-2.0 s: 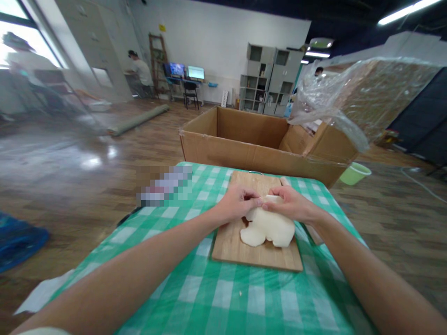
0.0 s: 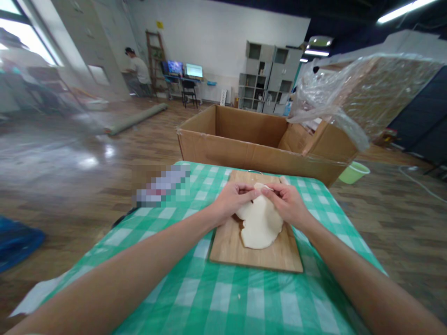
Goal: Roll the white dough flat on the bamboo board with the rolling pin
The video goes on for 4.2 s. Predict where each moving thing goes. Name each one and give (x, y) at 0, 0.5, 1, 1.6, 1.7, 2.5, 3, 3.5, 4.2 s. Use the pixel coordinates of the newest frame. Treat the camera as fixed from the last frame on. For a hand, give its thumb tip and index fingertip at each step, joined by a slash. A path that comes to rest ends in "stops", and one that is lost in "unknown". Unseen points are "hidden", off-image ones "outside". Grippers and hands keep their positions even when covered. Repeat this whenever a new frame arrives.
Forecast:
flat white dough: (261, 221) (259, 221) (259, 221) (265, 220) (264, 221) (266, 225) (264, 223) (261, 233) (256, 215)
left hand: (264, 194)/(260, 196) (259, 193)/(257, 196) (261, 197)/(259, 198) (265, 200)/(262, 197) (265, 199)/(260, 201) (265, 199)/(262, 203) (263, 201)/(261, 202) (265, 203)/(258, 213) (268, 205)/(264, 204)
right hand: (260, 190)/(255, 194) (262, 198)/(254, 198) (259, 198)/(263, 206) (261, 193)/(268, 201) (261, 193)/(267, 201) (258, 199)/(254, 195) (262, 195)/(257, 196) (260, 193)/(268, 209) (266, 187)/(268, 202)

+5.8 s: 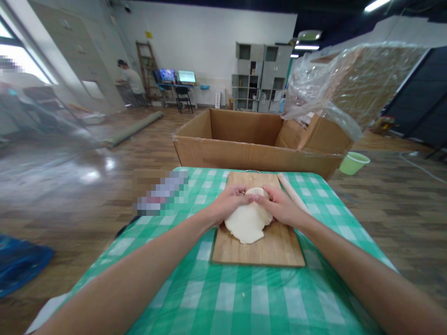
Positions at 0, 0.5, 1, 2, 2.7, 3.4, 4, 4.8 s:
flat white dough: (249, 219) (252, 218) (258, 218) (256, 219) (256, 223) (253, 222) (254, 220) (252, 218)
left hand: (260, 200)/(254, 202) (256, 194)/(252, 204) (258, 196)/(257, 209) (262, 195)/(258, 201) (261, 194)/(261, 203) (253, 191)/(255, 203) (254, 190)/(254, 204) (266, 209)/(262, 207)
right hand: (253, 194)/(257, 203) (254, 193)/(255, 201) (262, 185)/(269, 200) (258, 188)/(260, 203) (264, 187)/(261, 202) (251, 197)/(250, 208) (255, 198)/(259, 211) (258, 196)/(261, 206)

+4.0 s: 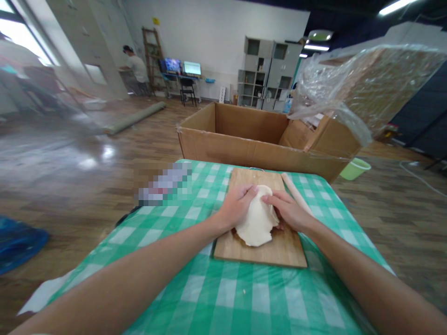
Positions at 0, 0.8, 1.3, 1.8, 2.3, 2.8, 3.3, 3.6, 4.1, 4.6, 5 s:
flat white dough: (257, 218) (256, 215) (256, 213) (255, 215) (252, 211) (252, 210) (254, 214) (254, 218) (251, 212) (251, 222) (252, 222)
left hand: (259, 188)/(257, 201) (270, 207)/(266, 205) (269, 199)/(265, 201) (267, 204)/(263, 204) (263, 195)/(260, 191) (261, 195)/(261, 194) (268, 201)/(263, 202) (269, 203)/(264, 204) (265, 197)/(261, 198) (267, 204)/(263, 208) (269, 203)/(261, 201)
right hand: (260, 196)/(262, 210) (263, 194)/(265, 205) (265, 195)/(264, 201) (265, 197)/(264, 201) (260, 203)/(261, 202) (259, 203)/(262, 204) (261, 201)/(266, 203) (263, 202)/(267, 203) (261, 203)/(264, 203) (260, 200)/(260, 204) (260, 197)/(266, 206)

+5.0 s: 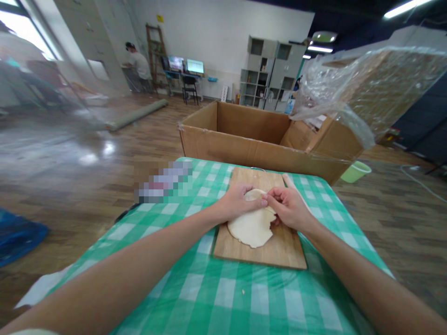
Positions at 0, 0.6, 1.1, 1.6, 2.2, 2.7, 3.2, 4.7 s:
left hand: (270, 203)/(262, 201) (268, 199)/(262, 201) (265, 193)/(260, 202) (264, 194)/(259, 201) (267, 199)/(258, 208) (267, 199)/(259, 210) (268, 201)/(260, 210) (265, 207)/(260, 210)

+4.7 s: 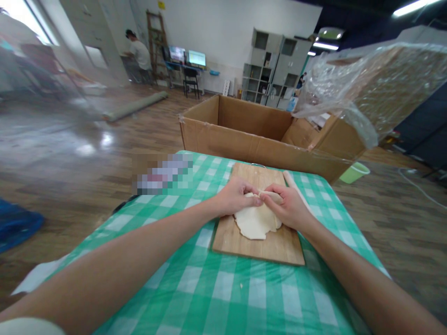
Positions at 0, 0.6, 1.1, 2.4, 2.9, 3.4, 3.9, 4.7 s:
flat white dough: (257, 218) (257, 213) (259, 213) (258, 210) (257, 213) (258, 212) (256, 204) (256, 201)
left hand: (266, 202)/(260, 205) (266, 195)/(261, 201) (265, 197)/(262, 200) (264, 193)/(258, 186) (264, 195)/(261, 186) (267, 194)/(263, 194) (259, 186)/(250, 178) (267, 185)/(266, 185)
right hand: (262, 195)/(262, 201) (264, 192)/(262, 196) (262, 196)/(265, 203) (262, 193)/(263, 197) (260, 195)/(260, 200) (265, 193)/(264, 196) (263, 197)/(264, 185) (267, 186)/(265, 188)

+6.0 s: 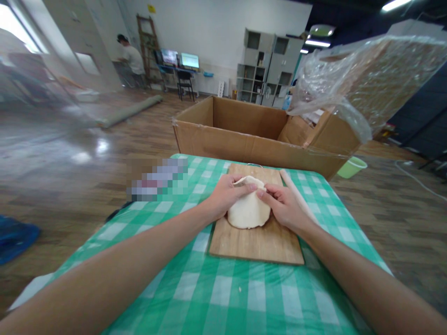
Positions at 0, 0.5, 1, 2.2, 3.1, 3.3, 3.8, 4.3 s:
flat white dough: (249, 205) (251, 210) (258, 183) (256, 208) stops
wooden rolling pin: (301, 200) (301, 200) (301, 200) (301, 200) (301, 200) (301, 200) (301, 200) (304, 188)
left hand: (260, 188)/(257, 188) (263, 188)/(258, 197) (257, 188)/(259, 183) (246, 192)/(247, 184) (248, 200)/(249, 186) (249, 199)/(250, 185) (248, 200)/(250, 186) (244, 186)/(244, 182)
right hand: (256, 193)/(259, 204) (260, 188)/(263, 202) (259, 195)/(257, 197) (273, 190)/(261, 186) (266, 197)/(269, 199) (266, 202)/(267, 199) (273, 193)/(274, 195) (293, 187)/(300, 195)

